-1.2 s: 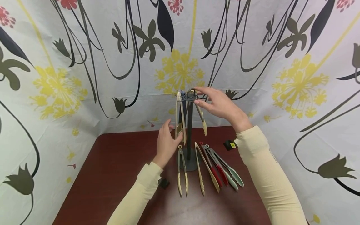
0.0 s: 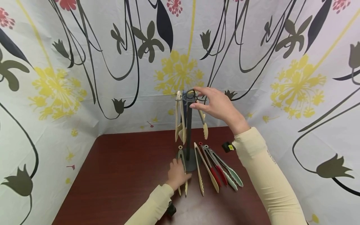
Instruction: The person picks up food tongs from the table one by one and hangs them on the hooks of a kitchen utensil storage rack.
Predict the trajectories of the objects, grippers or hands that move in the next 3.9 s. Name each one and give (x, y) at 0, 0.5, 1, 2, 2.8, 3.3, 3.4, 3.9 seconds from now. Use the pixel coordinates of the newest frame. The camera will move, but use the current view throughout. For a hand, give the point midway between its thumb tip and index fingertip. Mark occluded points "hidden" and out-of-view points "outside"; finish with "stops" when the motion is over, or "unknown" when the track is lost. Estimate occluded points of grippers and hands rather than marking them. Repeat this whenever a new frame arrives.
small pale yellow tongs: (183, 171) (183, 170) (177, 172) (168, 175) (167, 173) (167, 155) (166, 151) (166, 132)
left hand: (189, 167) (187, 169) (182, 169) (172, 171) (171, 168) (170, 150) (170, 147) (168, 132)

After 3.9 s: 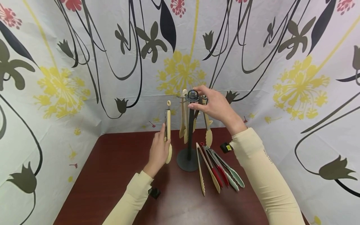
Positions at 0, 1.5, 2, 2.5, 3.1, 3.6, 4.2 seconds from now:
small pale yellow tongs: (168, 131) (174, 124) (177, 124) (180, 124) stops
left hand: (170, 132) (176, 126) (179, 125) (182, 125) (182, 124) (182, 124) (178, 111)
right hand: (194, 98) (195, 98) (195, 98) (195, 98) (195, 98) (195, 99) (200, 102)

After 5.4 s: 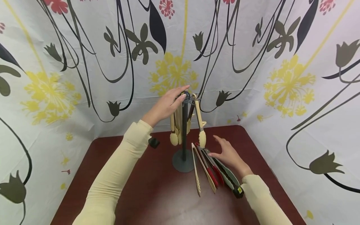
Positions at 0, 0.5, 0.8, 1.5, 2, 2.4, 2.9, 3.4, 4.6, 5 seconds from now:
mint green tongs: (222, 169) (220, 167) (219, 167) (218, 167) (218, 167) (218, 167) (219, 167) (220, 166) (214, 142) (210, 134)
right hand: (214, 145) (216, 159) (216, 163) (216, 163) (217, 163) (217, 162) (219, 162) (220, 163) (217, 136) (214, 128)

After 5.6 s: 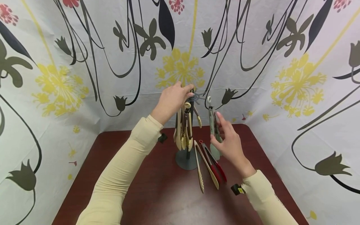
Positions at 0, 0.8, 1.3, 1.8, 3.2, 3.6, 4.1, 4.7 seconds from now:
mint green tongs: (214, 128) (210, 131) (208, 131) (206, 131) (198, 128) stops
right hand: (218, 125) (213, 127) (211, 127) (209, 128) (210, 125) (217, 127) (217, 142) (220, 157)

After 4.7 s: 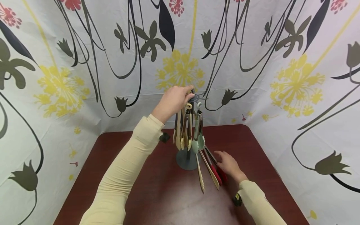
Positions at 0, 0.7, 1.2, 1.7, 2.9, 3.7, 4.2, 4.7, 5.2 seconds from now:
red tongs: (214, 164) (214, 164) (213, 163) (217, 163) (216, 160) (218, 142) (215, 130) (211, 128) (209, 129)
right hand: (220, 157) (220, 162) (221, 162) (226, 163) (218, 157) (221, 138) (218, 128) (215, 126) (213, 127)

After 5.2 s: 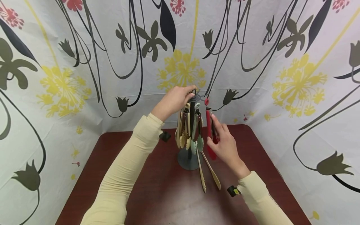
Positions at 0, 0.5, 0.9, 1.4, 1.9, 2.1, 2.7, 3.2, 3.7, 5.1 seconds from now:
red tongs: (211, 129) (208, 128) (207, 128) (206, 127) (203, 128) stops
long cream serrated tongs: (206, 167) (206, 167) (206, 167) (206, 167) (206, 167) (206, 167) (206, 167) (207, 167) (214, 166) (221, 167)
right hand: (214, 127) (212, 127) (212, 127) (212, 127) (212, 127) (214, 127) (214, 154) (213, 162) (220, 160) (221, 159)

